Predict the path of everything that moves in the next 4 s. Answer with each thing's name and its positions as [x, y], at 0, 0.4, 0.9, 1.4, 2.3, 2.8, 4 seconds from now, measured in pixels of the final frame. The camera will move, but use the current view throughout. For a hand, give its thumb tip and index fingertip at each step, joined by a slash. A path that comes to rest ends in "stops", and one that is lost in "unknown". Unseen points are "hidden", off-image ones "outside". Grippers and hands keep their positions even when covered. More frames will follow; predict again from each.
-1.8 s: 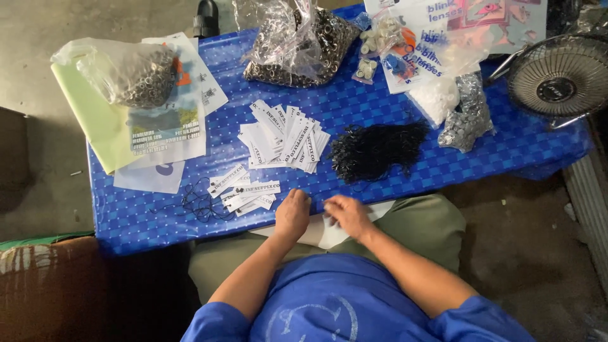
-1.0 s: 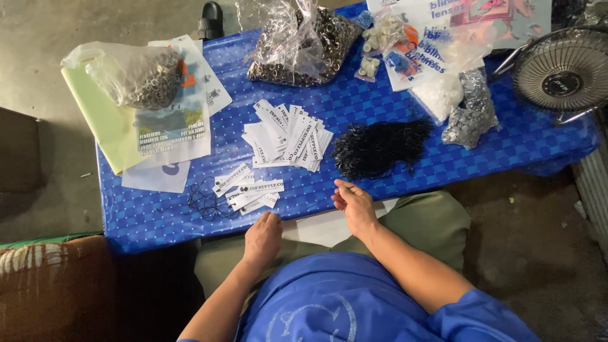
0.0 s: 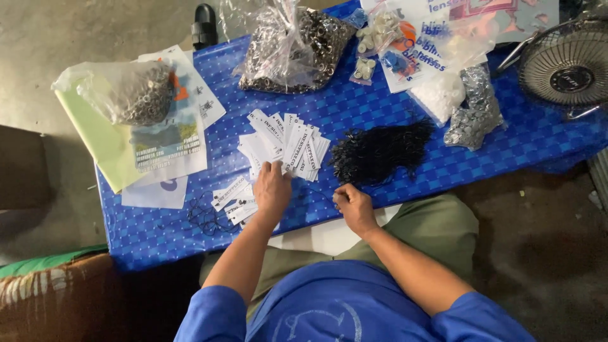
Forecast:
white printed paper tag: hidden [293, 141] [290, 138] [294, 183] [302, 208] [309, 218] [313, 236]
thin black string: [337, 198] [338, 196] [337, 194] [336, 199] [313, 205] [310, 211] [308, 220]
left hand: [289, 174]/[281, 166] [296, 164]/[284, 161] [284, 157]/[283, 157] [291, 195]/[290, 194] [302, 225]/[299, 212] [304, 224]/[303, 211] [307, 220]/[308, 222]
right hand: [337, 196]/[335, 196] [337, 196]/[337, 198] [336, 194]/[336, 196] [336, 196]/[336, 200] [313, 206]/[318, 209] [312, 215]/[316, 218] [313, 229]/[317, 232]

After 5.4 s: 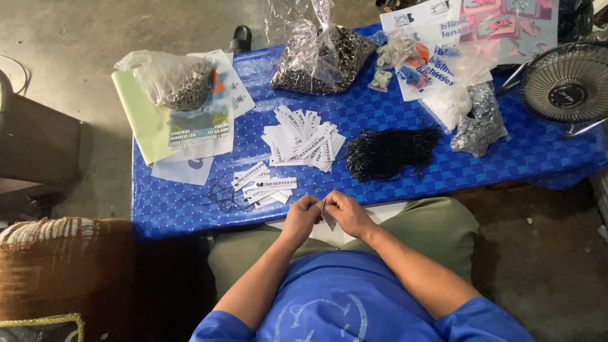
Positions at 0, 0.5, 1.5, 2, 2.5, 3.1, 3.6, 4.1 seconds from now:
white printed paper tag: [328, 218] [332, 209] [302, 181] [281, 181] stops
thin black string: [321, 202] [315, 195] [249, 192] [233, 198] hidden hidden hidden hidden
left hand: [320, 204]/[321, 207] [292, 189]/[298, 192] [210, 185]/[220, 191] [201, 201]/[201, 204] [294, 197]/[282, 179] [325, 229]/[320, 202] stops
right hand: [327, 208]/[329, 210] [327, 206]/[327, 191] [296, 192]/[301, 178] [298, 192]/[298, 174] [339, 198]/[335, 188] [371, 186]/[369, 180] [356, 200]/[353, 182] [357, 199]/[356, 179]

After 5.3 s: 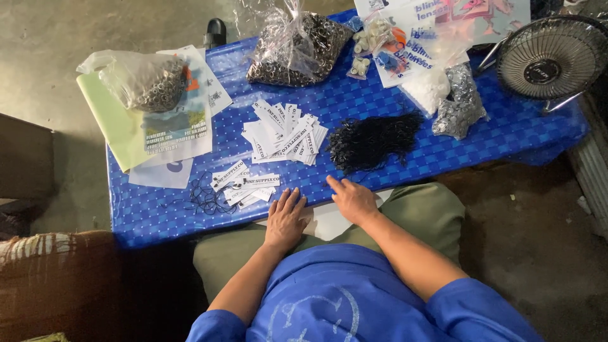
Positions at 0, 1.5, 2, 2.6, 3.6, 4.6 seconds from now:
thin black string: [326, 178] [325, 184] [315, 201] [303, 199] [304, 207] [306, 207]
left hand: [307, 222]/[304, 200] [317, 190]/[313, 190] [310, 205]/[304, 205] [277, 214]/[275, 218] [289, 215]/[288, 211] [304, 206]/[300, 211]
right hand: [335, 195]/[327, 178] [334, 189]/[331, 183] [325, 195]/[318, 182] [337, 183]/[330, 175] [320, 196]/[314, 192] [306, 211]/[311, 216]

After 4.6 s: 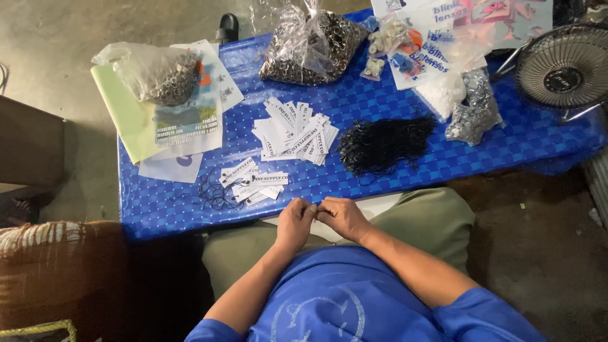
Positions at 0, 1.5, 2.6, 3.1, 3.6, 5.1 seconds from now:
thin black string: [316, 208] [326, 186] [339, 183] [339, 182] [343, 181] [329, 195]
white printed paper tag: hidden hidden [305, 140] [307, 135] [327, 192] [322, 210]
left hand: [314, 207]/[310, 211] [313, 188]/[310, 189] [299, 157]/[290, 145] [300, 157]/[296, 160] [315, 201]/[311, 204] [322, 211]/[324, 200]
right hand: [316, 213]/[321, 218] [338, 186]/[339, 188] [338, 184]/[339, 186] [338, 183]/[339, 187] [343, 178]/[343, 181] [332, 199]/[332, 201]

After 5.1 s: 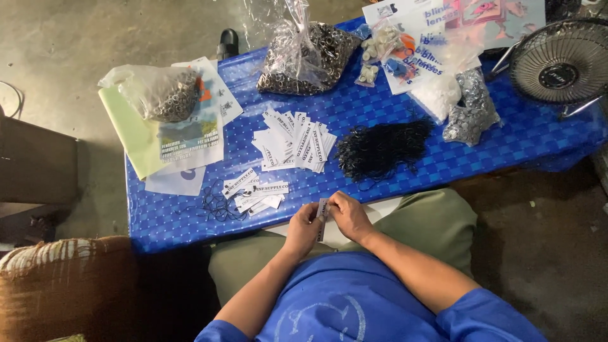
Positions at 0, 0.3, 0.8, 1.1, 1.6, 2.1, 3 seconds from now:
white printed paper tag: [322, 218] [321, 219] [321, 222] [321, 223] [319, 226] stops

